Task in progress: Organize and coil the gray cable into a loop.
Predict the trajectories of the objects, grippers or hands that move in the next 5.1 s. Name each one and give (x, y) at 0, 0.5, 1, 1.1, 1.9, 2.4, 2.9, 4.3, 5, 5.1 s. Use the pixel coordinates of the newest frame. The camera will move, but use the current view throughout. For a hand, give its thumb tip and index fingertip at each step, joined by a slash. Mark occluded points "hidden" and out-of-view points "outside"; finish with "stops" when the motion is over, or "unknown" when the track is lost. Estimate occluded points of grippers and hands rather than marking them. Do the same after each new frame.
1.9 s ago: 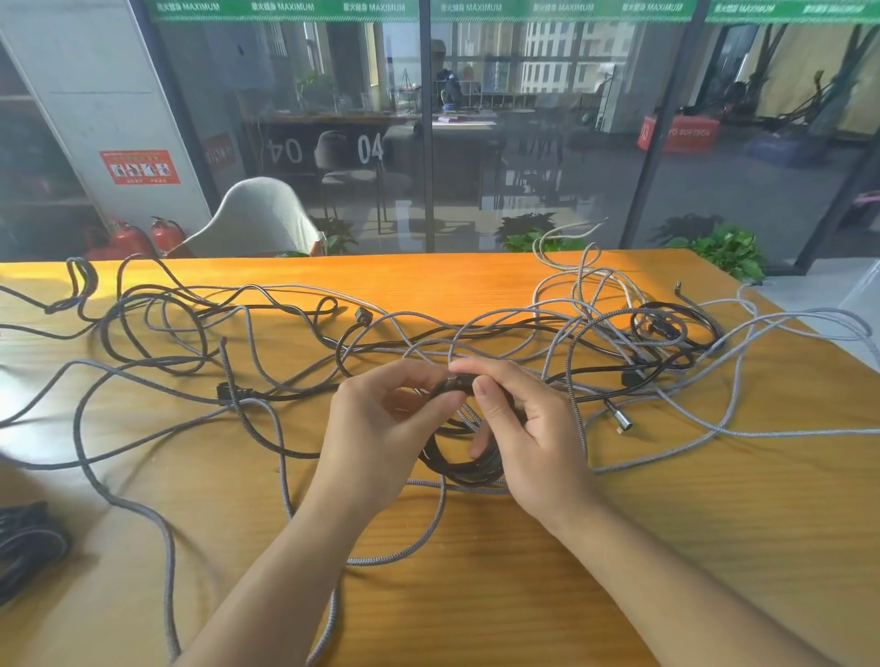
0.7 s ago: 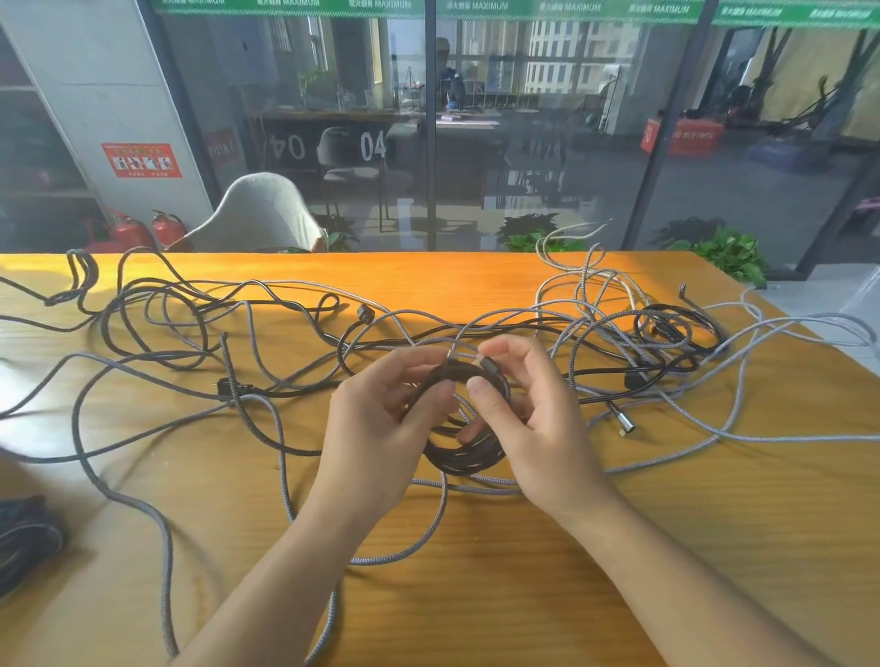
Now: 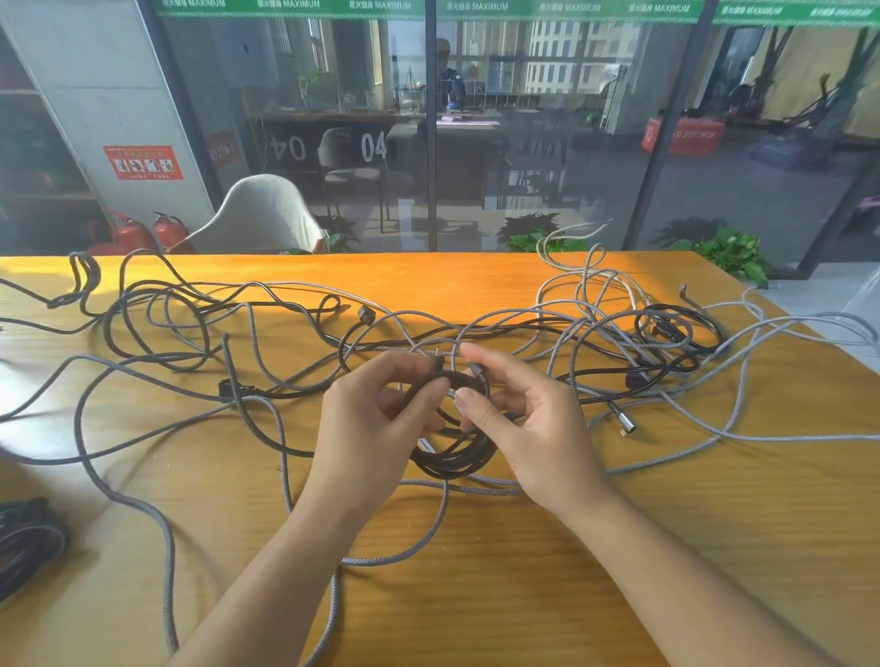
small coiled black cable: (448, 429) (442, 408) (465, 372) (465, 373) (166, 505) outside (28, 584) outside stops
gray braided USB cable: (415, 547) (415, 547) (415, 547) (415, 547) (415, 547) (415, 547) (415, 547) (267, 499) (310, 479) (320, 476)
left hand: (441, 384)/(435, 372) (415, 370)/(423, 358) (435, 360)/(438, 324) (434, 369)/(439, 328) (100, 585)/(66, 500) outside outside (36, 348)/(68, 407) (269, 335)/(305, 396) (288, 337)/(320, 398)
right hand: (460, 391)/(462, 343) (480, 373)/(489, 317) (514, 348)/(504, 334) (513, 346)/(513, 322) (171, 515)/(184, 433) outside outside (261, 570)/(226, 520) (577, 403)/(582, 413) (578, 397)/(584, 404)

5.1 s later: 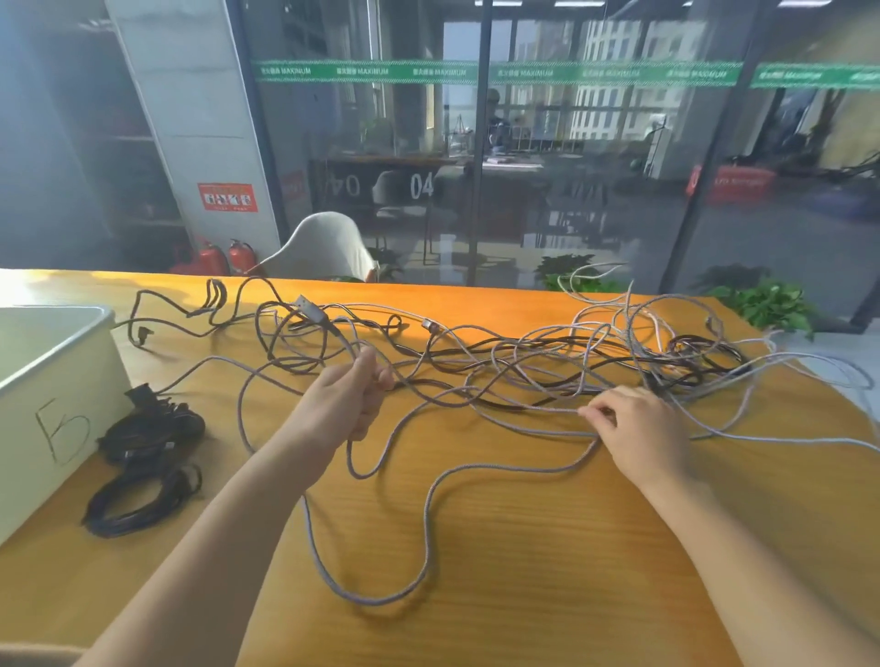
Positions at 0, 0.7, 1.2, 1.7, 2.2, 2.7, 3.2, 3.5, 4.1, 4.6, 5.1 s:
gray braided USB cable: (362, 473) (476, 402) (500, 488) (526, 511) (475, 439) (498, 469) (496, 455) (470, 453) (509, 442) (512, 458) (511, 372)
left hand: (371, 343)/(389, 387) (484, 391)/(475, 427) (466, 358)/(482, 358) (453, 347)/(509, 379) (416, 331)/(486, 354) (417, 330)/(472, 354) (409, 328)/(465, 348) (387, 321)/(415, 337) (412, 329)/(431, 352) (446, 346)/(459, 390) (474, 379)/(509, 404)
right hand: (585, 411)/(590, 418) (479, 380)/(472, 380) (501, 373)/(486, 383) (457, 401)/(449, 421) (462, 399)/(462, 421) (451, 401)/(447, 430) (455, 402)/(455, 427) (448, 426)/(454, 473) (536, 404)/(525, 426) (521, 427)/(549, 445) (536, 361)/(527, 383)

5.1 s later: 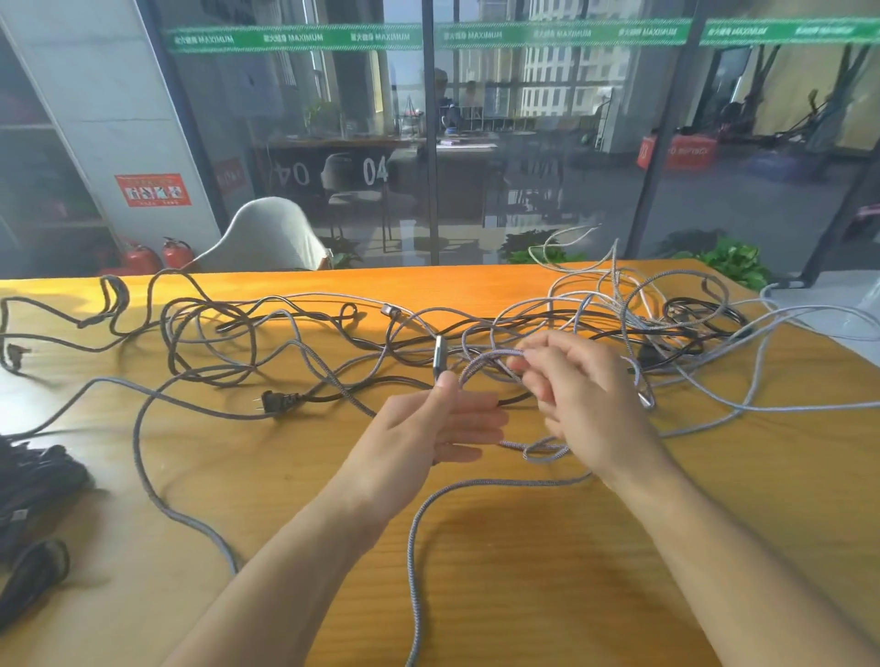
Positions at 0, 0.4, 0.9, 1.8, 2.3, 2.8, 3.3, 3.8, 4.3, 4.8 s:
gray braided USB cable: (488, 358) (439, 388) (409, 392) (399, 437) (446, 437) (462, 367) (441, 376) (395, 397) (408, 458) (439, 426)
left hand: (447, 375)/(495, 403) (433, 358)/(501, 381) (361, 332)/(424, 334) (393, 333)/(415, 378) (419, 352)/(379, 410) (453, 377)/(435, 438) (430, 347)/(427, 423) (365, 349)/(393, 393) (393, 339)/(378, 387) (415, 355)/(367, 404)
right hand: (526, 344)/(516, 374) (455, 393)/(439, 380) (429, 415)/(427, 454) (415, 467)/(433, 516) (517, 427)/(557, 457) (497, 385)/(464, 363) (457, 397)/(458, 367) (442, 418)/(444, 444) (419, 477)/(433, 522) (505, 436)/(527, 432)

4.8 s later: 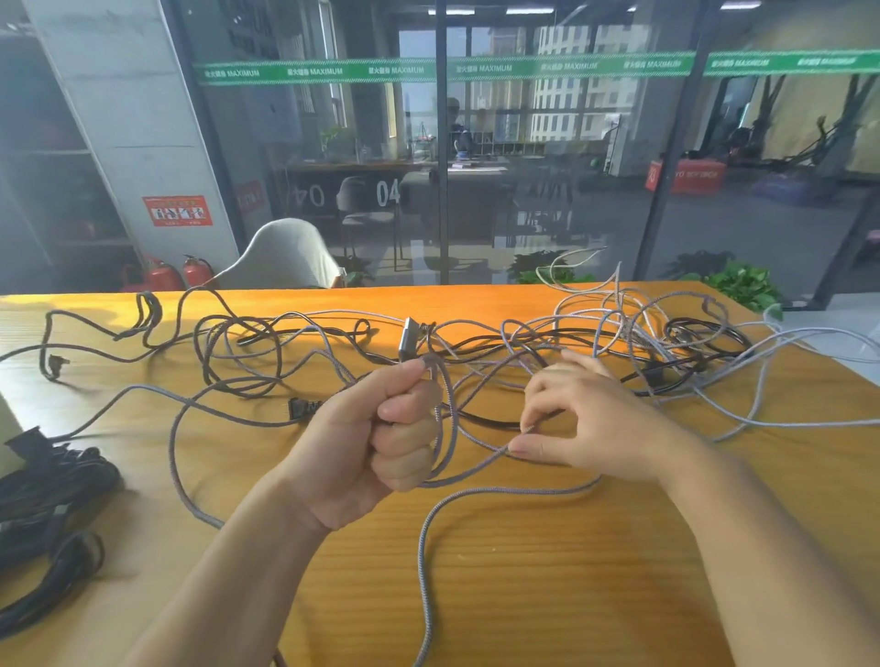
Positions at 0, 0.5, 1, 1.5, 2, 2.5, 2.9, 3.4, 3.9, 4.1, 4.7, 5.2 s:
gray braided USB cable: (448, 433) (454, 435) (420, 419) (431, 416) (444, 424) (374, 383) (363, 374) (366, 371) (367, 374) stops
long black power cord with plug: (481, 421) (481, 421) (481, 421) (488, 424) (494, 435) (512, 431) (511, 423) (519, 425) (514, 416) (503, 409) (527, 415) (545, 431)
left hand: (427, 366)/(383, 410) (440, 376)/(407, 426) (423, 379)/(443, 423) (474, 409)/(455, 450) (471, 463)/(456, 456) (411, 395)/(401, 397) (397, 381)/(380, 398) (385, 378)/(380, 395) (387, 378)/(387, 390) (392, 377)/(392, 387) (398, 380)/(398, 391) (394, 381)/(393, 396)
right hand: (510, 444)/(531, 442) (486, 409)/(538, 418) (456, 435)/(458, 440) (515, 416)/(538, 447) (510, 400)/(533, 432) (593, 362)/(597, 394) (596, 371)/(605, 359) (583, 370)/(580, 394) (580, 390)/(566, 403) (518, 402)/(569, 417) (583, 421)/(562, 407) (610, 371)/(576, 371)

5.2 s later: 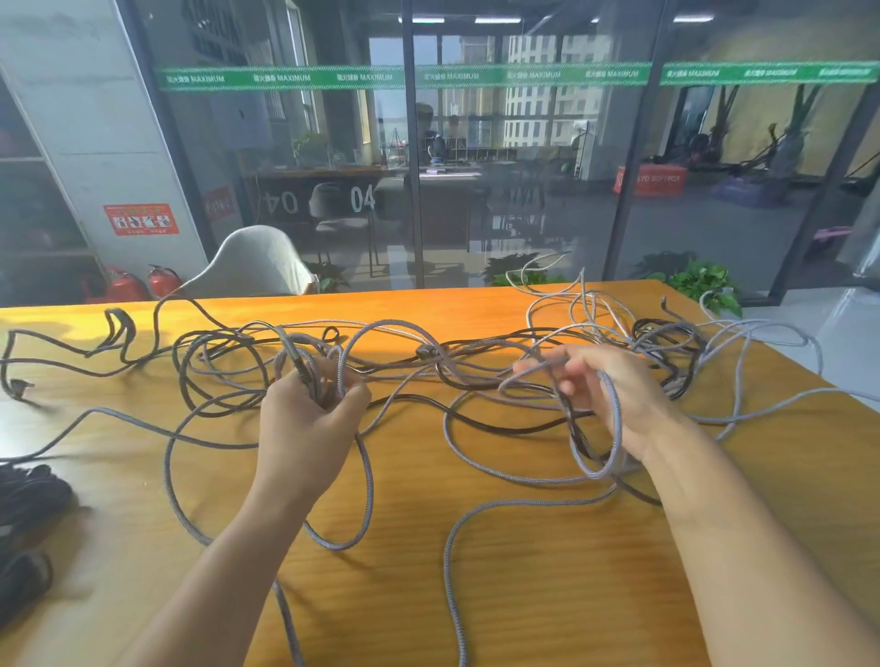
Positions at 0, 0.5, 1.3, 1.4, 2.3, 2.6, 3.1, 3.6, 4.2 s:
gray braided USB cable: (334, 377) (336, 385) (343, 384) (344, 384) (366, 392) (399, 409) (401, 419) (375, 397) (388, 389)
long black power cord with plug: (502, 428) (488, 424) (499, 428) (505, 430) (531, 406) stops
left hand: (355, 384)/(353, 399) (358, 383)/(353, 403) (367, 385)/(362, 403) (370, 385)/(367, 402) (399, 392)/(386, 414) (445, 431)/(412, 453) (394, 378)/(428, 443) (385, 367)/(383, 421) (353, 333)/(358, 394)
right hand: (565, 368)/(533, 369) (534, 388)/(545, 404) (575, 358)/(558, 361) (562, 362)/(551, 366) (561, 363)/(546, 339) (424, 396)/(400, 363) (431, 399)/(419, 433) (411, 438)/(413, 436) (336, 507)/(348, 514)

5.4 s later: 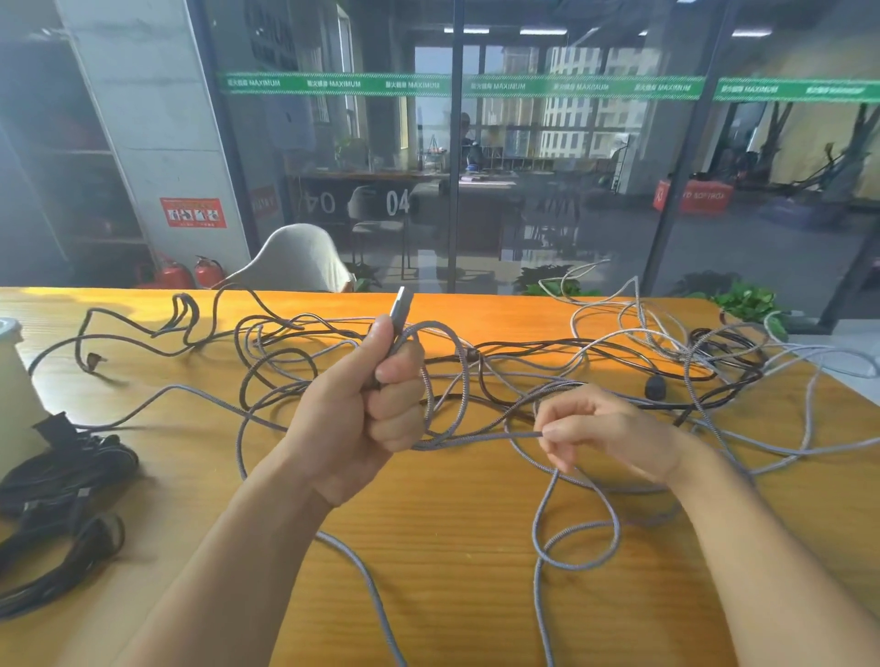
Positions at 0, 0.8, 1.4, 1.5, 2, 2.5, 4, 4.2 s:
gray braided USB cable: (440, 392) (475, 386) (454, 413) (456, 413) (448, 417) (410, 418) (467, 390) (467, 396)
left hand: (388, 320)/(382, 380) (467, 372)/(459, 437) (448, 361)/(487, 420) (455, 360)/(480, 418) (458, 368)/(455, 426) (403, 341)/(412, 384) (466, 386)/(448, 438) (460, 364)/(449, 425)
right hand: (538, 431)/(547, 452) (502, 380)/(474, 374) (461, 421)/(447, 384) (462, 419)/(446, 384) (449, 425)/(448, 396) (428, 513)/(446, 555) (498, 384)/(479, 390) (494, 406)/(459, 389)

